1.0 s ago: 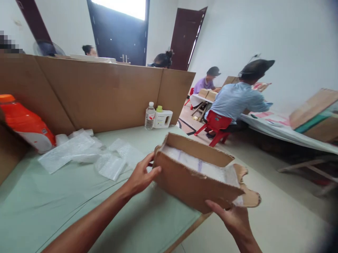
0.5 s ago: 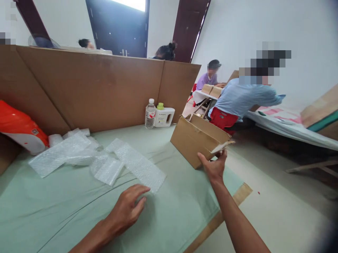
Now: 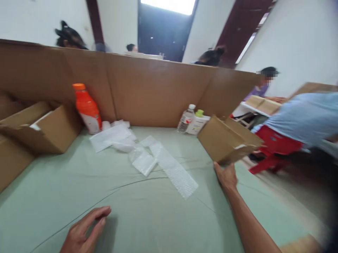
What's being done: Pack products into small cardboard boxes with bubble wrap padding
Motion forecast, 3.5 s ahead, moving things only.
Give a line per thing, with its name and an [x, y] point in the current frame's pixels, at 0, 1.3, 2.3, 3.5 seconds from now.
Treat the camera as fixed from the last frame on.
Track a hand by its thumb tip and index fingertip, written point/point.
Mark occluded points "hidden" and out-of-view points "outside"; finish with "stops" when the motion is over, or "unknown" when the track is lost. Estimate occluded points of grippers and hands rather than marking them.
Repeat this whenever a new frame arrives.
small cardboard box with padded contents: [227, 141] [218, 139] stops
small cardboard box with white product: [48, 129] [48, 129] [36, 197] [80, 199]
bubble wrap strip: [172, 167] [124, 141] [125, 143] [121, 142]
right hand: [213, 160]/[225, 159] [122, 144]/[126, 140] [125, 143]/[126, 142] [118, 154]/[119, 148]

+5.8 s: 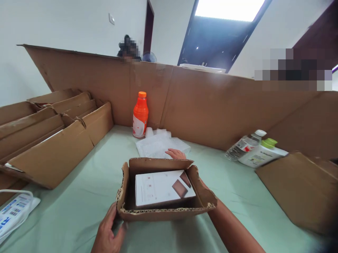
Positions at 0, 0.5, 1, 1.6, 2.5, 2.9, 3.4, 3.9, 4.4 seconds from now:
small cardboard box with white product: [163, 191] [164, 189] [167, 190] [158, 192] [159, 199] stops
bubble wrap strip: hidden hidden hidden [207, 213] [208, 243] outside outside outside outside
left hand: [122, 219]/[122, 207] [123, 220]/[123, 210] [123, 219]/[123, 201] [119, 222]/[114, 201] outside/[188, 233] outside outside outside/[189, 249] outside/[189, 242]

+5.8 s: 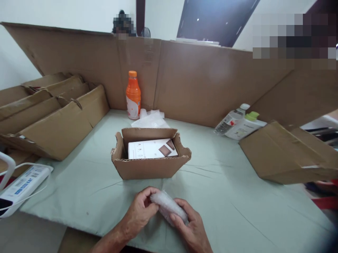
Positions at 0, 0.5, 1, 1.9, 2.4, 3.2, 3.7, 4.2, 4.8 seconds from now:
bubble wrap strip: [168, 207] [158, 196] [148, 175] [130, 138] [128, 149] [124, 149] [126, 152] [127, 154] [125, 151]
left hand: [159, 205]/[160, 197] [147, 205]/[151, 184] [120, 193]/[120, 177] [124, 172]/[116, 154] [124, 171]/[116, 153] [123, 170]/[118, 154] [123, 170]/[118, 154] [123, 169]/[119, 154] [115, 170]/[112, 156]
right hand: [171, 212]/[169, 208] [166, 197]/[166, 180] unknown

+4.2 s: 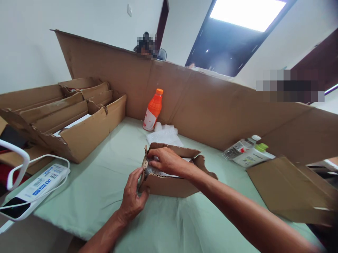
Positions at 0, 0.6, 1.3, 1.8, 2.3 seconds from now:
small cardboard box with white product: [174, 173] [174, 173] [195, 192] [173, 196] [176, 196]
bubble wrap strip: [152, 170] [150, 166] [163, 181] [150, 201] [154, 204]
left hand: [145, 186]/[144, 169] [139, 187]/[137, 170] [157, 198]/[154, 177] [146, 223]/[136, 198] [149, 233]/[141, 206]
right hand: [150, 163]/[147, 162] [233, 181]/[227, 176] [201, 216]/[201, 208] [200, 214]/[198, 200] [202, 212]/[200, 197]

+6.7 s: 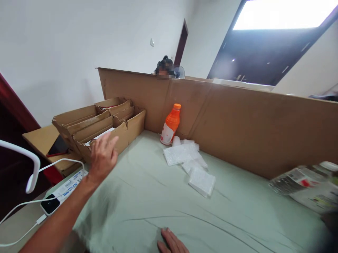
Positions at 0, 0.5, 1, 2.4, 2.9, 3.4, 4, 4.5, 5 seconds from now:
small cardboard box with white product: [105, 143] [118, 152] [176, 218] [144, 178] [147, 181] stops
bubble wrap strip: [202, 181] [202, 181] [202, 181] [200, 182] [205, 188] [197, 226] [197, 225] outside outside
left hand: [114, 148]/[117, 138] [112, 160]/[120, 151] [129, 209]/[125, 183] [133, 195]/[125, 179] [128, 207]/[113, 186] outside/[172, 225] [179, 238]/[187, 229] outside/[185, 252] [157, 251]/[153, 233]

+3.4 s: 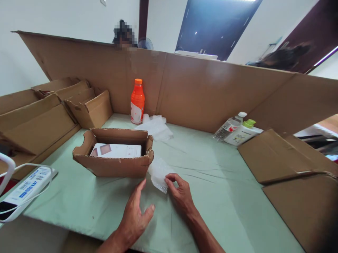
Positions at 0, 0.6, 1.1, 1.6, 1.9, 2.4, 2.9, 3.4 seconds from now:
bubble wrap strip: [160, 174] [160, 173] [165, 192] [151, 196] [151, 194] [150, 197] [155, 190] [157, 190]
left hand: [149, 203]/[145, 181] [148, 186]/[154, 179] [146, 197]/[151, 193] [131, 201]/[130, 192] [129, 202]/[123, 186] [129, 213]/[131, 204] [136, 210]/[138, 200] [134, 208]/[138, 192]
right hand: [166, 179]/[164, 180] [170, 185]/[164, 182] [189, 175]/[184, 171] [180, 160]/[178, 153] [180, 162]/[179, 154] [162, 173]/[158, 169] [145, 237]/[138, 217] [157, 220]/[148, 210]

